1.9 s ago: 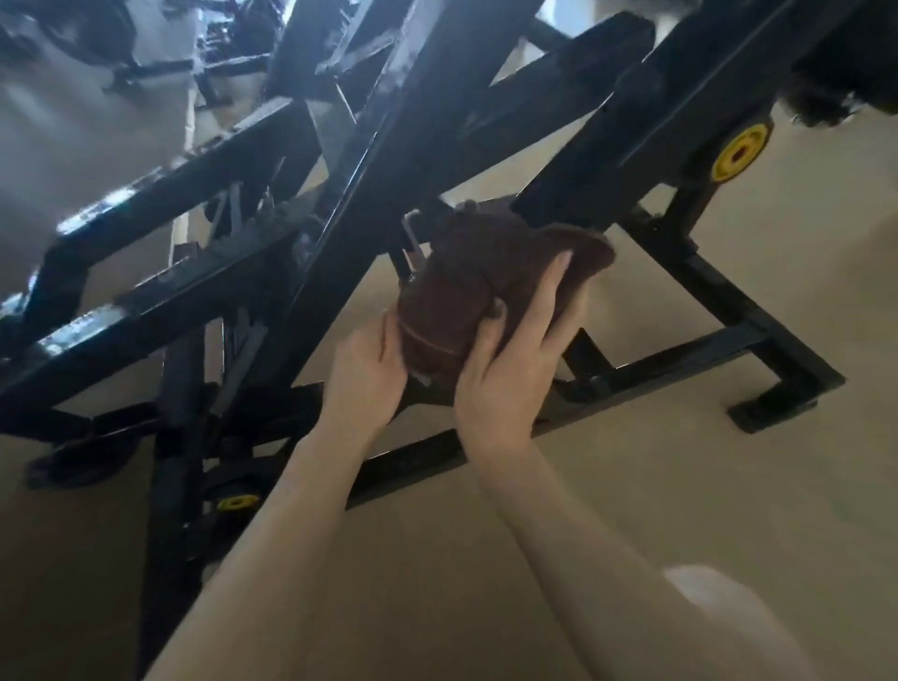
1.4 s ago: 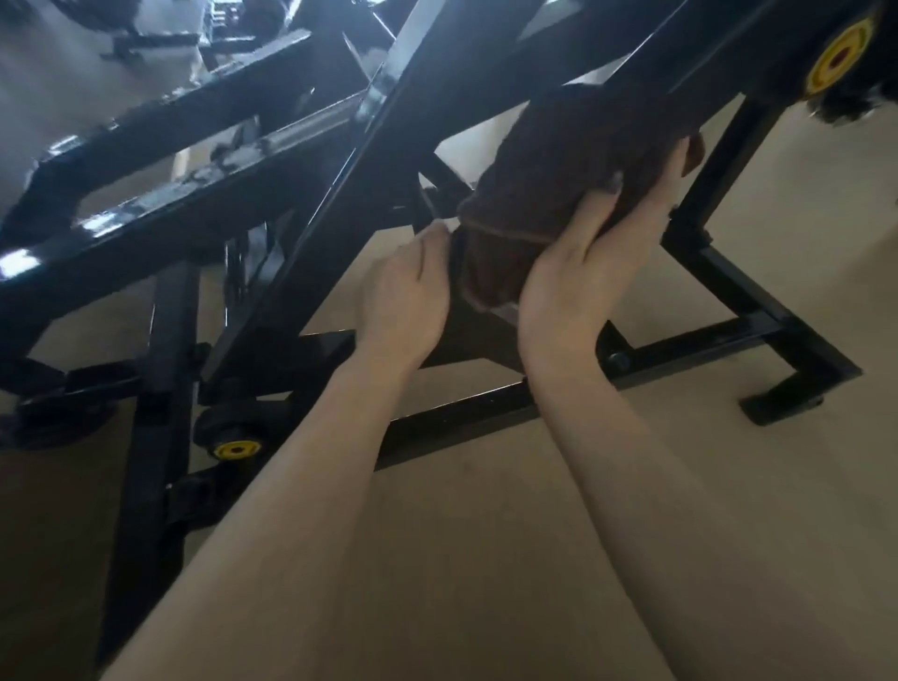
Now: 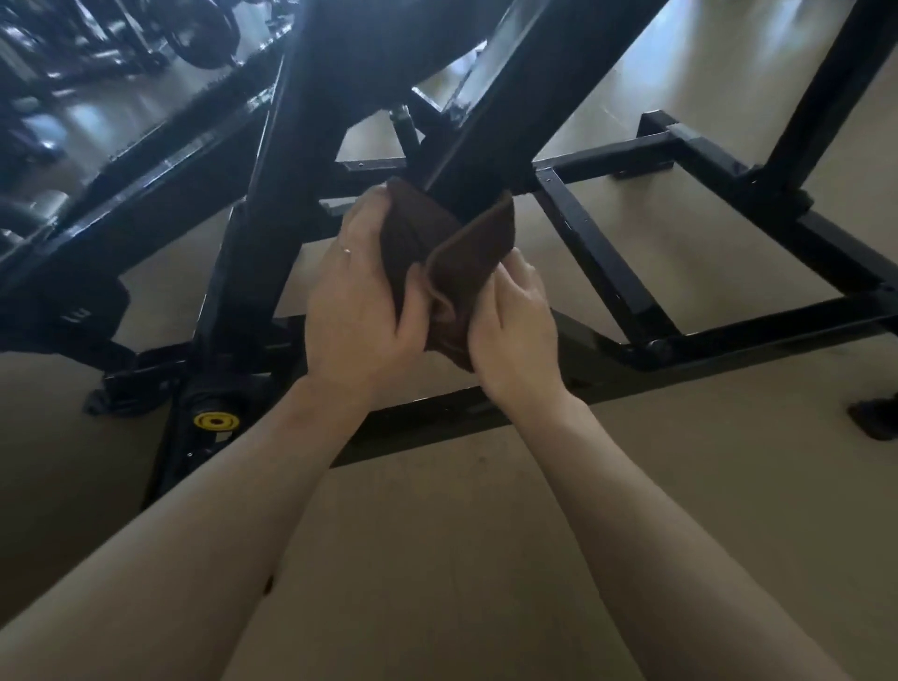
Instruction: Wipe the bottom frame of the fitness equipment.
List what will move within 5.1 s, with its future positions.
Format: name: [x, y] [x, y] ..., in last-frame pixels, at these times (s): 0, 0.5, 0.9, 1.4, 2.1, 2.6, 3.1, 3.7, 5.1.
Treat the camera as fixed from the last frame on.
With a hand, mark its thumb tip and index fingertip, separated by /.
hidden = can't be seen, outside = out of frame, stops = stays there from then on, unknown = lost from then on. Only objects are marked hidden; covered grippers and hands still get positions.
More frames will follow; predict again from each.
brown cleaning cloth: [449, 267] [574, 358] [449, 318] [456, 327] [577, 376] [558, 377] [577, 386] [576, 382] [606, 389]
left hand: [422, 255]/[387, 193] [420, 261]/[389, 243] [427, 257]/[392, 239] [422, 253]/[399, 248] [422, 252]/[395, 240] [422, 254]/[393, 244] stops
right hand: [476, 263]/[449, 260] [604, 325]/[583, 325] [487, 272]/[461, 247] [491, 243]/[451, 233] [611, 321]/[589, 335] [573, 289]/[561, 315] [611, 321]/[604, 337] [615, 327]/[602, 344] [600, 300]/[588, 330]

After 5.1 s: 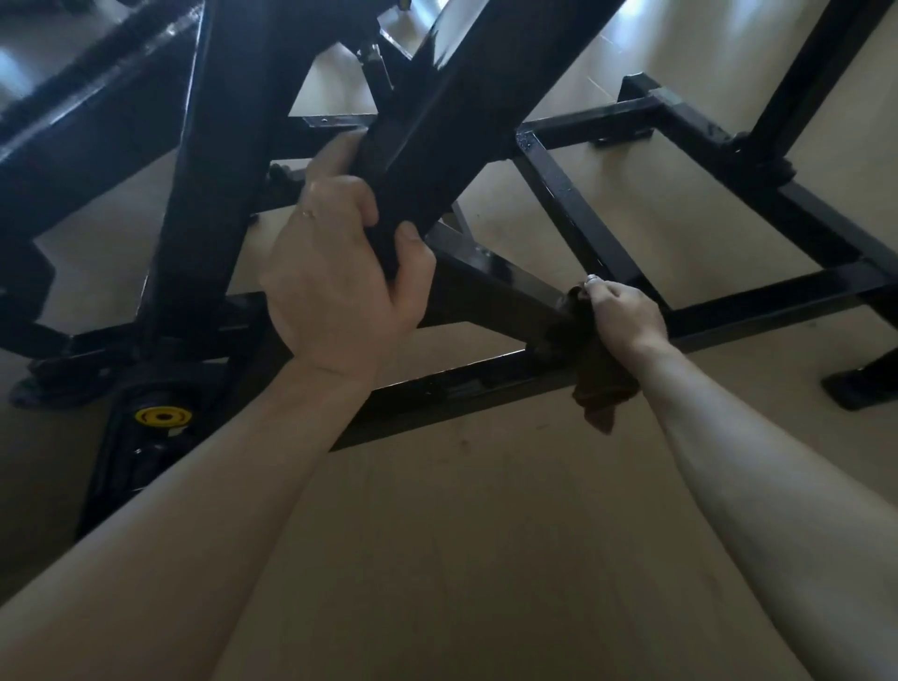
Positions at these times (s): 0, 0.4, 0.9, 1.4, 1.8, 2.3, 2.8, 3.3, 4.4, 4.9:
brown cleaning cloth: [596, 368] [555, 364] [472, 376] [492, 391] [491, 388] [387, 414] [507, 384] [357, 421] [352, 420] [426, 323]
left hand: [407, 221]/[369, 209] [405, 217]/[371, 207] [374, 307]/[385, 258] [515, 425]/[479, 339] [494, 396]/[486, 341] [396, 430]/[381, 373] [493, 397]/[500, 344] [350, 442]/[342, 383] [332, 443]/[339, 378] [396, 360]/[387, 282]
right hand: [592, 274]/[577, 306] [612, 315]/[614, 330] [441, 365]/[456, 346] [492, 332]/[469, 344] [520, 368]/[505, 345] [549, 408]/[542, 364] [531, 414]/[538, 375] [477, 433]/[477, 371] [483, 447]/[476, 399] [484, 392]/[485, 338]

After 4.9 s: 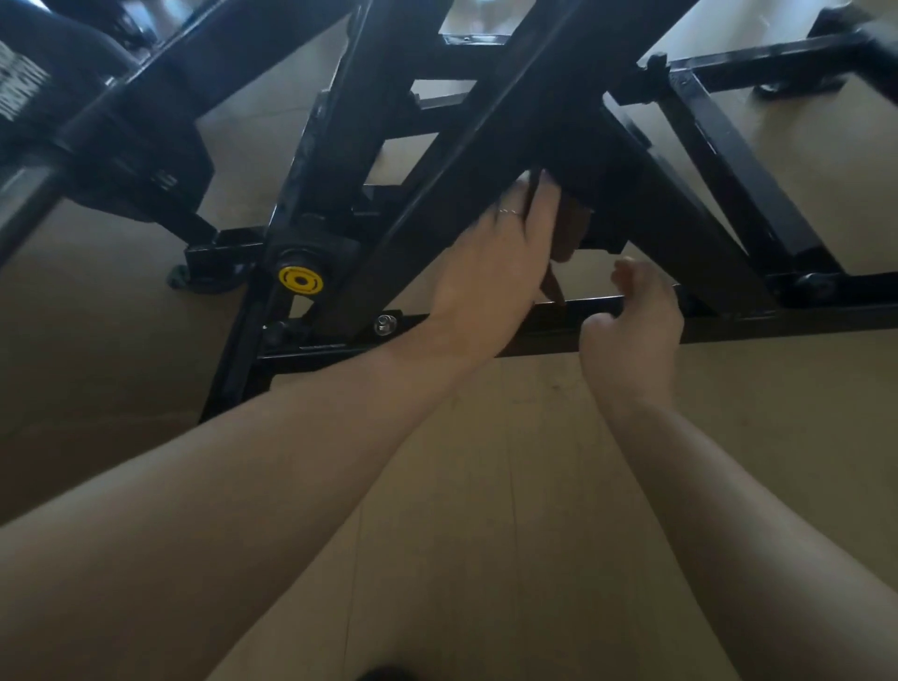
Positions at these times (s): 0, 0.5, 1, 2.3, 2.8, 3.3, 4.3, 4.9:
brown cleaning cloth: [558, 232] [494, 233] [520, 207] [548, 244] [703, 332] [835, 272] [814, 263] [814, 253]
left hand: [517, 270]/[527, 180] [560, 232]/[567, 176] [504, 219]/[501, 158] [579, 270]/[606, 202] [686, 338]/[697, 304] [821, 244]/[844, 207] [777, 296]/[738, 246] [784, 290]/[744, 242]
right hand: [604, 321]/[616, 263] [610, 318]/[617, 264] [609, 321]/[623, 267] [667, 338]/[678, 285] [763, 268]/[728, 273] [835, 243]/[813, 254] [790, 272]/[786, 248] [814, 266]/[820, 229]

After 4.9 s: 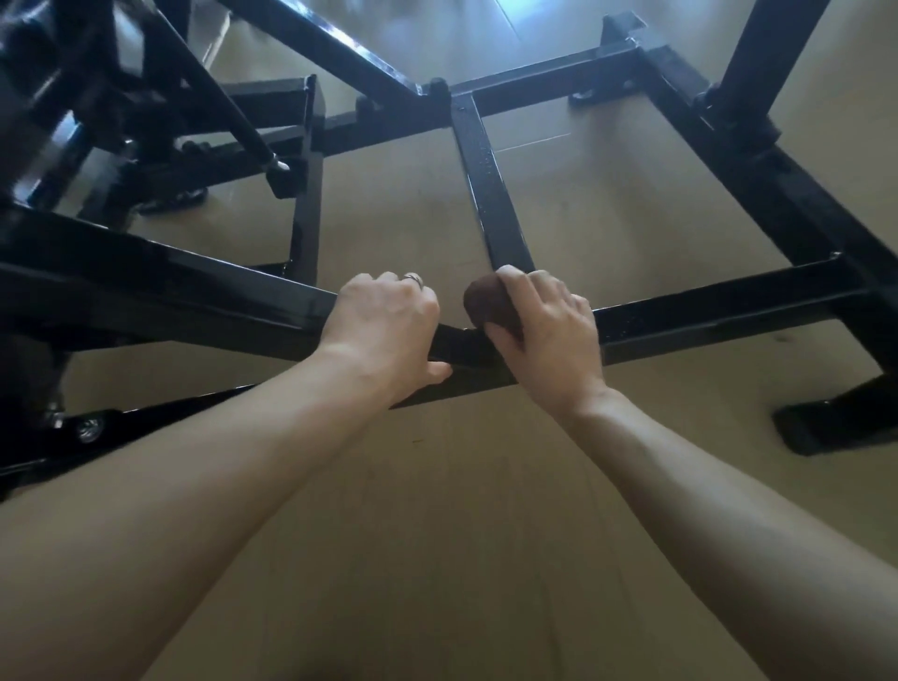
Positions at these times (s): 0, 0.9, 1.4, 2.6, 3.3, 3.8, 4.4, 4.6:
brown cleaning cloth: [498, 306] [563, 317] [677, 290] [839, 258] [750, 162] outside [782, 191] [795, 219]
left hand: [457, 354]/[417, 308] [547, 361]/[508, 322] [542, 365]/[510, 322] [689, 340]/[658, 302] stops
right hand: [496, 321]/[503, 280] [547, 326]/[561, 309] [634, 286]/[664, 295] [816, 260]/[853, 253] [734, 160]/[761, 145] outside [772, 183]/[803, 172] [779, 221]/[814, 209]

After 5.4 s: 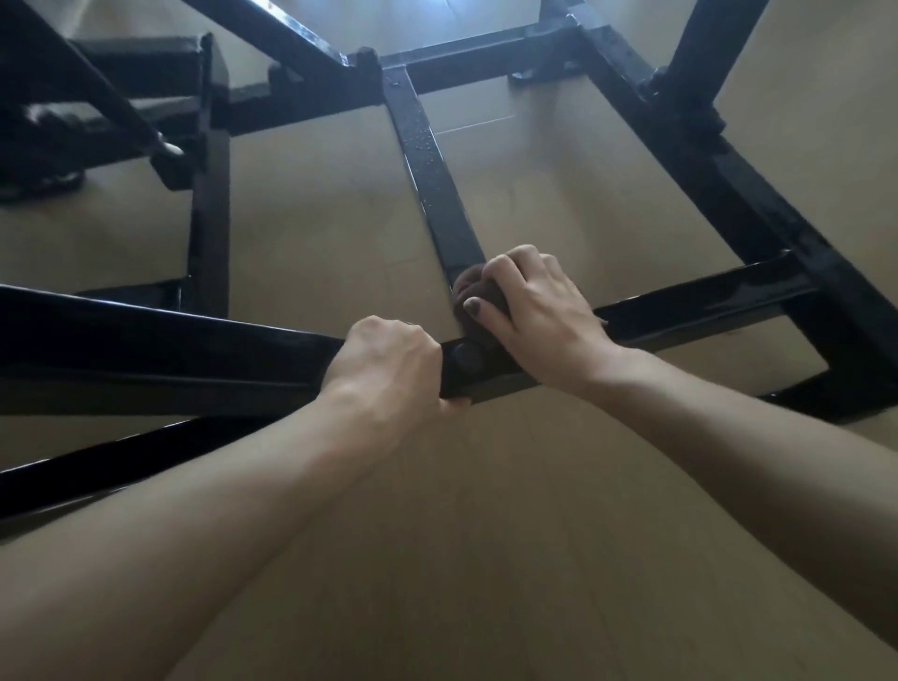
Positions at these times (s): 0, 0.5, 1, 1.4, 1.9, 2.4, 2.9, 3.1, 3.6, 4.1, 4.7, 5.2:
brown cleaning cloth: [485, 302] [410, 167] [467, 281] [405, 162] [404, 165] [456, 308] [307, 567] outside outside outside outside outside
left hand: [470, 381]/[413, 362] [473, 374]/[422, 354] [473, 387]/[418, 362] [473, 369]/[421, 354] [473, 382]/[417, 356] [384, 483]/[396, 396] outside outside outside outside outside outside
right hand: [472, 301]/[486, 286] [399, 162]/[414, 139] [453, 290]/[467, 266] [400, 157]/[410, 130] [402, 164]/[409, 137] [445, 308]/[464, 281] [230, 446]/[275, 465] outside outside outside outside outside

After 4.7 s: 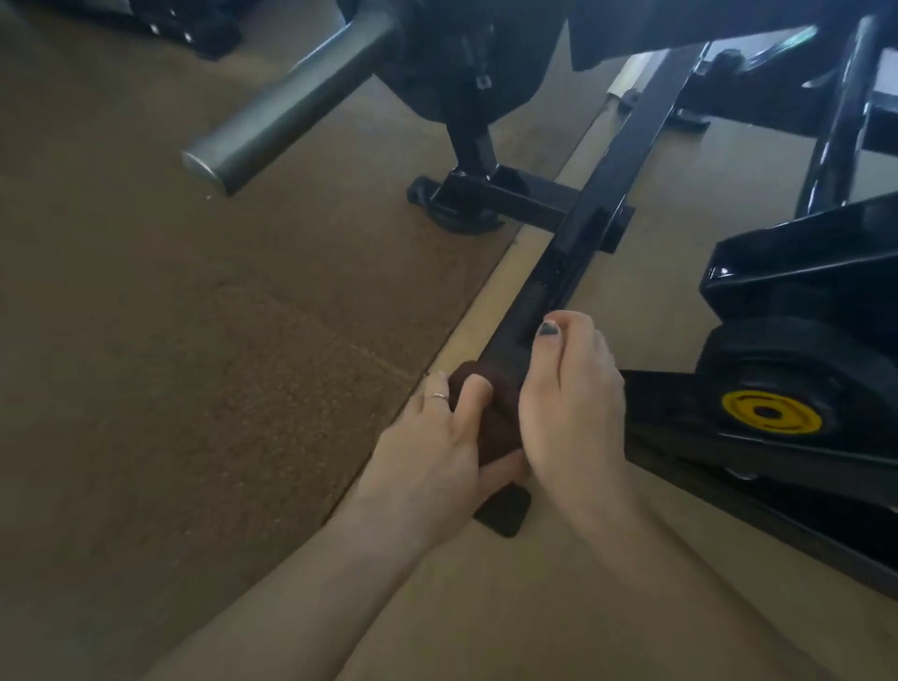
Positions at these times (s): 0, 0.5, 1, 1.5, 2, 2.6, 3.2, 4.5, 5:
brown cleaning cloth: [488, 410] [499, 397] [537, 279] [543, 283] [561, 260] [579, 236] [551, 277] [547, 242] [568, 187]
left hand: [526, 451]/[483, 402] [504, 421]/[472, 397] [559, 282]/[529, 261] [539, 301]/[525, 272] [611, 172]/[582, 175] [574, 239]/[557, 225] [541, 290]/[531, 269] [597, 193]/[581, 196] [562, 189]/[572, 169]
right hand: [550, 321]/[536, 319] [560, 309]/[566, 292] [579, 267]/[567, 292] [565, 298]/[542, 333] [561, 304]/[543, 336] [570, 301]/[545, 338] [569, 297]/[545, 334] [594, 222]/[610, 231] [554, 222]/[606, 212]

